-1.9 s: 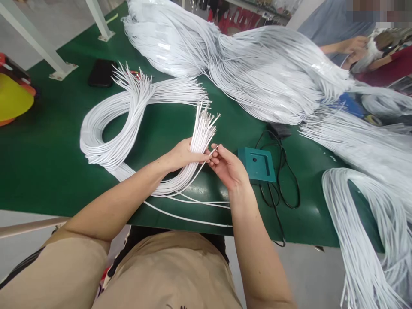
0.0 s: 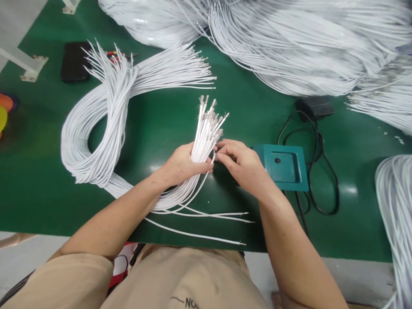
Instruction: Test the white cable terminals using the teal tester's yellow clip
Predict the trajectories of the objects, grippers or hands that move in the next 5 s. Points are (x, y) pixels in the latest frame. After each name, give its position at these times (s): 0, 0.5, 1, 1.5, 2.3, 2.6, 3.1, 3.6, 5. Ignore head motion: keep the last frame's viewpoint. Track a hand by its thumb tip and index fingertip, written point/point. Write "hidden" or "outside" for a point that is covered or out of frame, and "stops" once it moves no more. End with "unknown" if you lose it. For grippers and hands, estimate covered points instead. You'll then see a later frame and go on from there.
bundle of white cables: (189, 185) (189, 185) (189, 185) (187, 181) (186, 180) (186, 181) (186, 181) (183, 182) (183, 195)
left hand: (211, 166)/(213, 152) (210, 166)/(212, 152) (210, 165)/(210, 159) (209, 164)/(211, 148) (211, 162)/(206, 154) (211, 164)/(206, 156) (210, 164)/(205, 157) (212, 162)/(205, 148) (212, 178)/(219, 150)
right hand: (220, 154)/(218, 161) (239, 158)/(232, 163) (239, 157)/(233, 157) (240, 164)/(240, 150) (201, 209)/(203, 217) (208, 146)/(211, 145) (208, 142)/(212, 147) (213, 149)/(208, 152) (218, 161)/(214, 165)

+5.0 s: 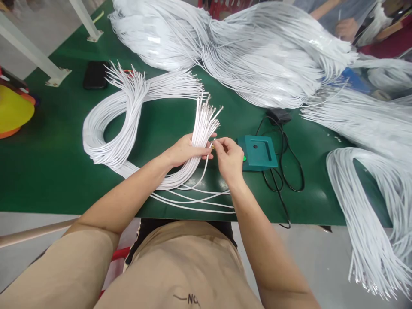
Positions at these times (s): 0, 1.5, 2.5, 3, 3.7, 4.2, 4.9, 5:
left hand: (212, 151)/(215, 135) (208, 154)/(208, 145) (208, 151)/(210, 139) (206, 151)/(208, 144) stops
right hand: (215, 140)/(212, 145) (234, 141)/(234, 134) (203, 166)/(204, 175) (206, 165)/(200, 163) (218, 136)/(215, 142) (213, 141)/(211, 145) (214, 143)/(213, 145) (215, 144)/(215, 148)

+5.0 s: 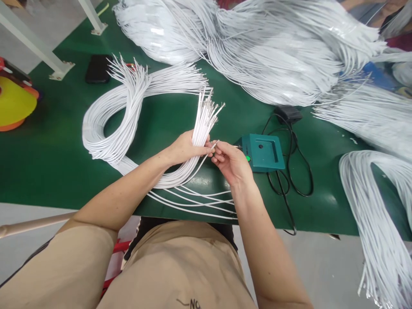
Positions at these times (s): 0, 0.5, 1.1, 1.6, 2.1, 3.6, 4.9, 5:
right hand: (216, 142)/(217, 147) (219, 135)/(216, 143) (218, 144)/(214, 150) (228, 148)/(225, 146) (232, 145)/(227, 148) (214, 143)/(212, 145) (231, 144)/(225, 146) (230, 143)/(226, 143)

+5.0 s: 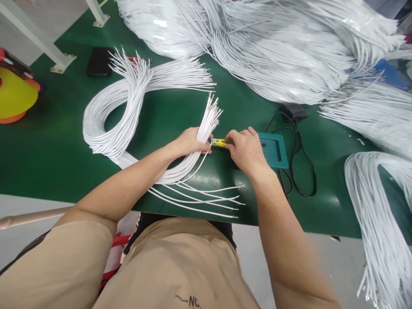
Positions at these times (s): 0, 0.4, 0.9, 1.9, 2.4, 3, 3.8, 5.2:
right hand: (233, 141)/(228, 141) (235, 141)/(236, 133) (192, 190)/(191, 193) (219, 124)/(219, 129) (223, 127)/(219, 133) (225, 128)/(218, 131) (228, 141)/(227, 139) (197, 169)/(195, 173)

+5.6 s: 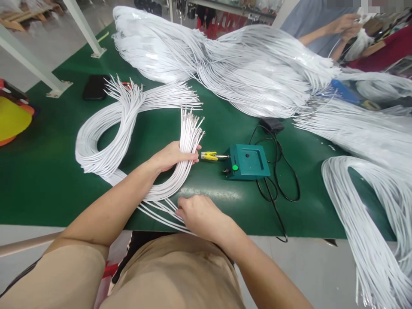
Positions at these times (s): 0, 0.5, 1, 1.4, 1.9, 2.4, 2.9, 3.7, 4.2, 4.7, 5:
left hand: (200, 157)/(200, 149) (203, 158)/(201, 153) (200, 155)/(200, 150) (203, 163)/(202, 158) (205, 162)/(198, 156) (205, 163)/(199, 157) (205, 162)/(201, 155) (202, 166)/(206, 154) (200, 161)/(201, 150) stops
right hand: (182, 202)/(185, 209) (209, 133)/(208, 139) (209, 142)/(212, 148) (208, 156)/(212, 162) (204, 153)/(204, 157) (204, 146)/(208, 159) (209, 151)/(206, 154) (206, 158)/(204, 162) (218, 156)/(215, 158) (219, 154)/(216, 155) (229, 149)/(231, 137)

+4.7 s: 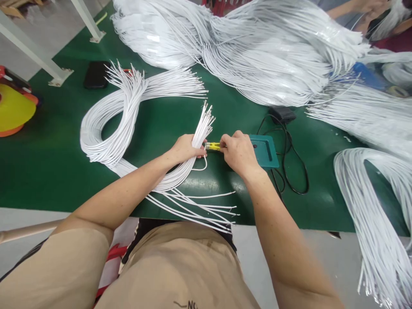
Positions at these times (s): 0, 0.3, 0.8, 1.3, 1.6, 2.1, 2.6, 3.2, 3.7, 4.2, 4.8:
right hand: (226, 145)/(222, 146) (236, 140)/(239, 127) (200, 173)/(197, 176) (205, 157)/(203, 163) (205, 137)/(209, 142) (209, 138)/(210, 142) (208, 138)/(208, 140) (213, 143)/(210, 150) (224, 147)/(220, 147) (226, 145)/(225, 140) (191, 176)/(192, 179)

